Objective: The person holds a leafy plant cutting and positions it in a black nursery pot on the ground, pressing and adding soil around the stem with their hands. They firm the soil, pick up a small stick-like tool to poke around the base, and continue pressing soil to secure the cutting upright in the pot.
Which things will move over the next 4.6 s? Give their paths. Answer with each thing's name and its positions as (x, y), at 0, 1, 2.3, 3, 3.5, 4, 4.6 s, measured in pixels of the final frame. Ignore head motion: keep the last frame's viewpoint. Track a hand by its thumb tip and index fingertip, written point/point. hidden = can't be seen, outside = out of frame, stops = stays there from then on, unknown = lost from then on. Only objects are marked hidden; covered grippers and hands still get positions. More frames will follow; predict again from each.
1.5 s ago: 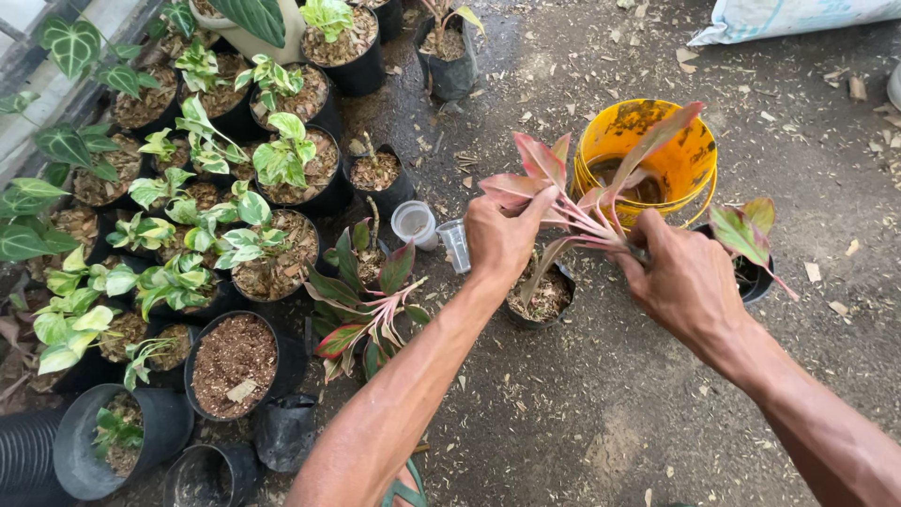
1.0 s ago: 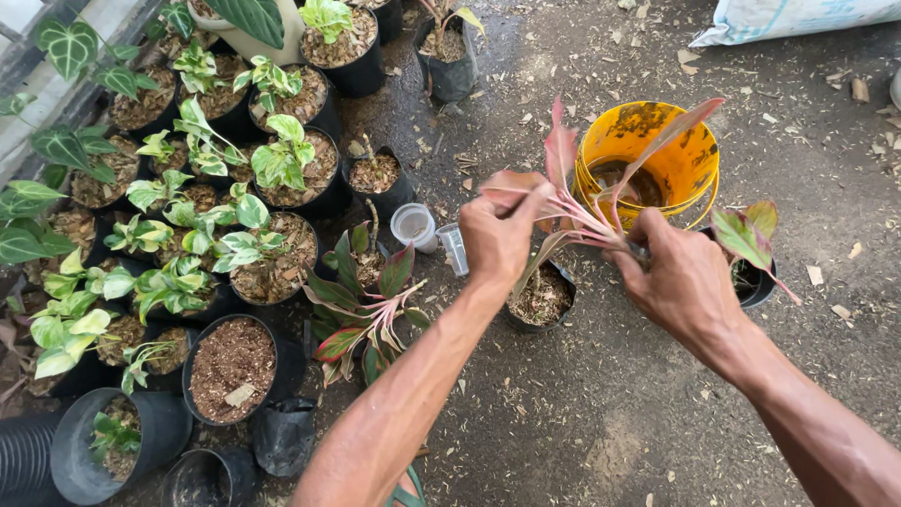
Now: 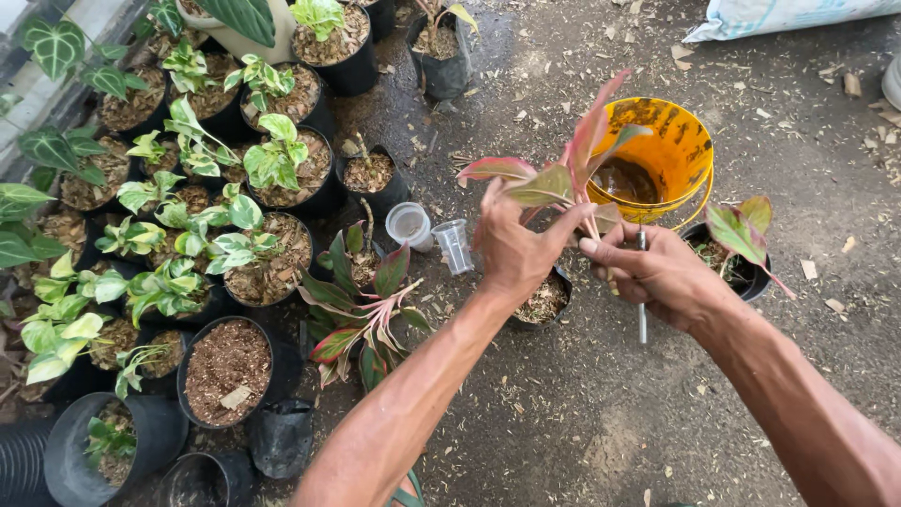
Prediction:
pink-stemmed leafy cutting: (577, 190) (572, 195) (571, 193) (563, 199) (572, 195) (583, 204) (606, 183)
left hand: (591, 209)/(567, 193) (549, 177)/(543, 174) (581, 204)/(571, 203) (563, 189)/(551, 182) (550, 171)/(545, 177) (476, 135)/(489, 142) (566, 216)/(529, 174)
right hand: (595, 245)/(606, 254) (588, 254)/(602, 261) (594, 253)/(605, 267) (582, 263)/(593, 271) (589, 253)/(600, 260) (604, 251)/(608, 262) (631, 213)/(620, 239)

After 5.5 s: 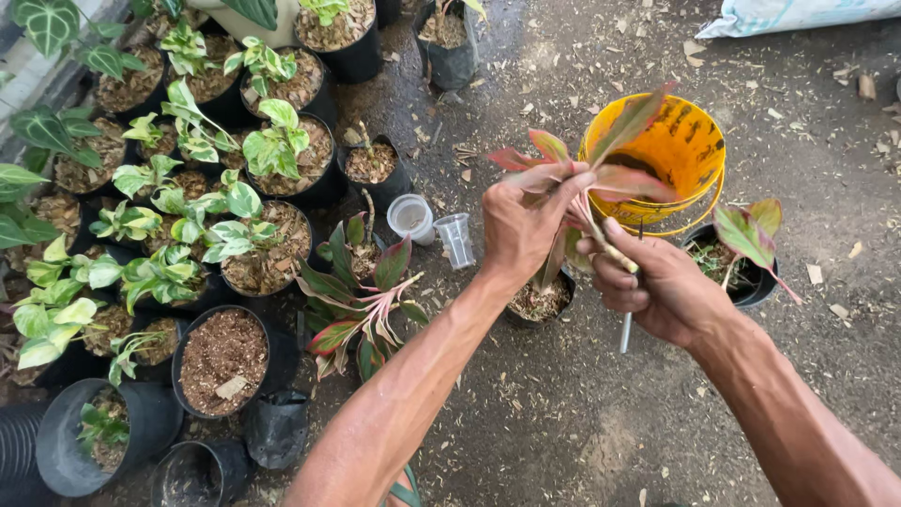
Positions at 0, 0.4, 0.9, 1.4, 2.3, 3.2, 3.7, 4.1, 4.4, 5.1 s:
pink-stemmed leafy cutting: (583, 190) (578, 204) (580, 197) (586, 199) (574, 211) (571, 209) (586, 192) (605, 189) (602, 191) (587, 196)
slim metal knife: (631, 303) (639, 313) (631, 305) (637, 312) (619, 329) (612, 326) (630, 315) (652, 306) (654, 250) (640, 259)
left hand: (582, 180)/(581, 166) (509, 136)/(523, 135) (557, 165)/(552, 145) (541, 152)/(540, 138) (563, 140)/(562, 128) (562, 139)/(561, 121) (542, 147)/(545, 124) (473, 87)/(497, 84) (586, 186)/(569, 134) (533, 125)/(537, 124)
right hand: (614, 227)/(588, 254) (604, 257)/(595, 280) (607, 248)/(594, 270) (608, 252)/(597, 275) (601, 258)/(590, 285) (599, 253)/(590, 280) (618, 239)/(609, 262) (615, 238)/(611, 257) (609, 249)/(623, 276) (597, 262)/(615, 283)

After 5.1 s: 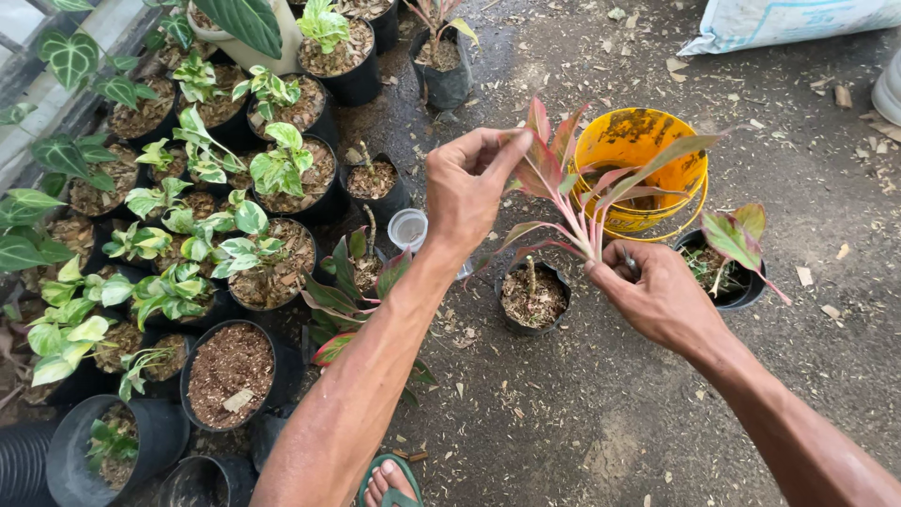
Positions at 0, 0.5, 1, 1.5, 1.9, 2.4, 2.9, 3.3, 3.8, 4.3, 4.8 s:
pink-stemmed leafy cutting: (577, 204) (580, 206) (586, 198) (598, 195) (583, 201) (579, 198) (583, 199) (572, 203) (543, 231) (567, 199) (574, 203)
slim metal knife: (631, 263) (634, 263) (635, 252) (645, 258) (627, 261) (633, 256) (635, 249) (622, 258) (579, 303) (611, 262) (616, 266)
left hand: (523, 139)/(527, 138) (467, 113)/(489, 122) (562, 203)/(533, 166) (451, 126)/(465, 118) (562, 194)/(550, 176) (544, 185)/(514, 136) (527, 169)/(510, 131) (586, 192)/(573, 189) (545, 160)/(543, 165) (579, 211)/(543, 171) (541, 158)/(541, 158)
right hand: (590, 267)/(608, 288) (597, 264)/(615, 286) (598, 254)/(611, 270) (609, 256)/(624, 266) (591, 262)/(604, 276) (597, 261)/(617, 273) (597, 255)/(617, 266) (587, 265)/(604, 274) (564, 297)/(575, 292) (584, 265)/(607, 267) (592, 264)/(614, 266)

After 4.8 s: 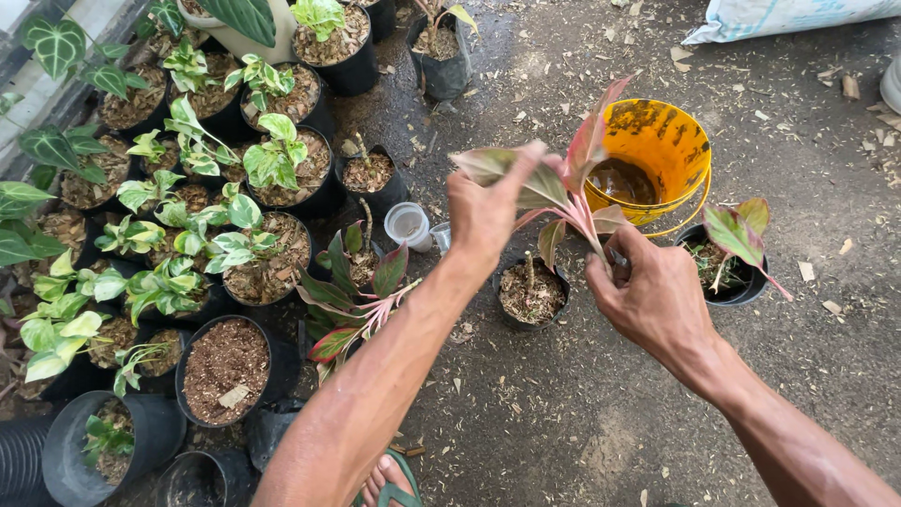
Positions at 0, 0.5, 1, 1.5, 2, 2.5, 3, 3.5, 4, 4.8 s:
pink-stemmed leafy cutting: (574, 197) (580, 199) (577, 193) (569, 190) (576, 199) (589, 180) (581, 191) (573, 189) (575, 188) (552, 201)
slim metal knife: (617, 262) (626, 261) (622, 253) (623, 253) (635, 251) (652, 237) (641, 251) (637, 252) (645, 250) (628, 260)
left hand: (541, 151)/(541, 151) (520, 145)/(519, 129) (542, 159)/(533, 129) (573, 193)/(563, 163) (428, 106)/(466, 105) (532, 200)/(506, 134) (526, 156)/(528, 152) (531, 174)/(525, 144) (471, 127)/(473, 102) (539, 171)/(538, 164)
right hand: (592, 259)/(614, 262) (599, 260)/(619, 261) (594, 257)/(617, 262) (590, 258)/(607, 267) (601, 255)/(620, 263) (607, 238)/(630, 247) (597, 252)/(621, 261) (593, 255)/(619, 265) (597, 254)/(625, 267) (580, 268)/(607, 282)

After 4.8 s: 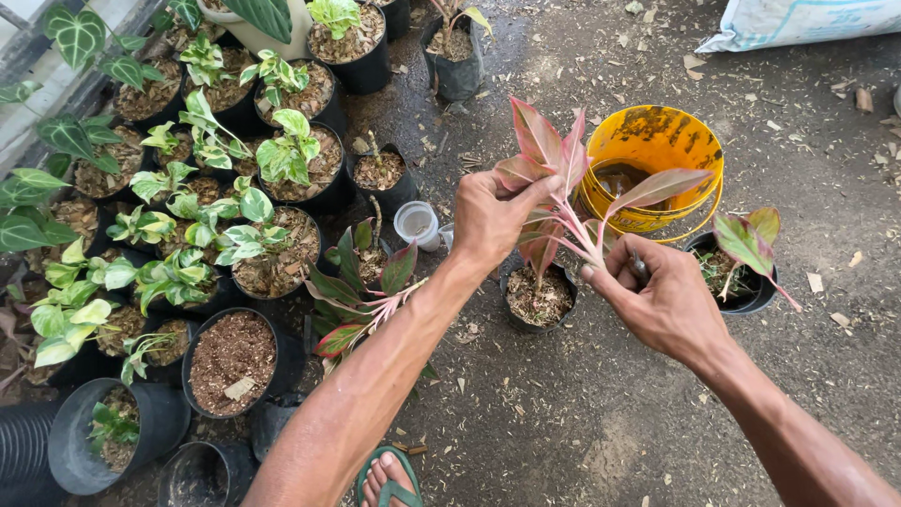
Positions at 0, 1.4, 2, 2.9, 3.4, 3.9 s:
pink-stemmed leafy cutting: (566, 204) (602, 198) (613, 175) (544, 194) (359, 253) (370, 261)
slim metal knife: (638, 266) (666, 267) (672, 255) hidden hidden (563, 264)
left hand: (552, 174)/(551, 168) (472, 188)/(468, 150) (533, 177)/(550, 155) (396, 78)/(424, 102) (417, 92)/(420, 97) (482, 176)/(478, 172)
right hand: (589, 273)/(616, 287) (628, 265)/(651, 264) (631, 242)/(632, 261) (556, 249)/(553, 255) (407, 285)/(411, 279) (541, 274)/(558, 279)

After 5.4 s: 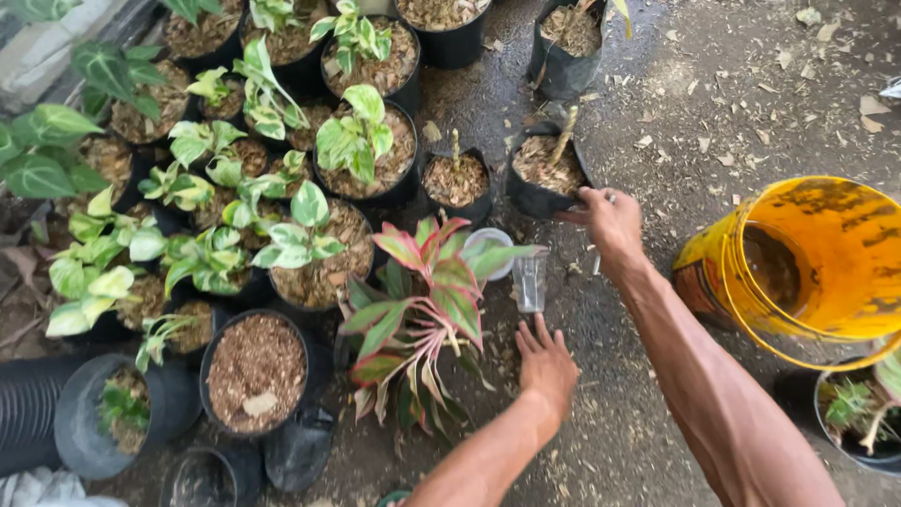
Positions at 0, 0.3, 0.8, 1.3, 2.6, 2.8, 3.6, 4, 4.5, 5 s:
slim metal knife: (600, 253) (615, 234) (642, 199) (672, 160) (619, 331) hidden hidden hidden hidden (656, 343)
small black pot with bare stem stump: (549, 172) (528, 180) stops
leafy plant in black polybag: (569, 49) (569, 49) (579, 67) (630, 119) (600, 329) (604, 335) (616, 348) (611, 342) (610, 347) (614, 354)
left hand: (561, 376)/(556, 330) (570, 384)/(555, 347) (566, 381)/(556, 352) (559, 382)/(549, 334) (613, 296)/(600, 300) (604, 296)/(596, 302) (613, 323)/(604, 298) (596, 315)/(585, 292) (587, 313)/(589, 306) (587, 316)/(587, 307)
right hand: (582, 189)/(579, 203) (582, 138)/(597, 135) (592, 94)/(605, 95) (660, 149)/(674, 160) (598, 328)/(603, 329) (618, 318)/(617, 324) (810, 334)/(814, 322) outside (653, 360)/(652, 350) (620, 334)/(613, 340)

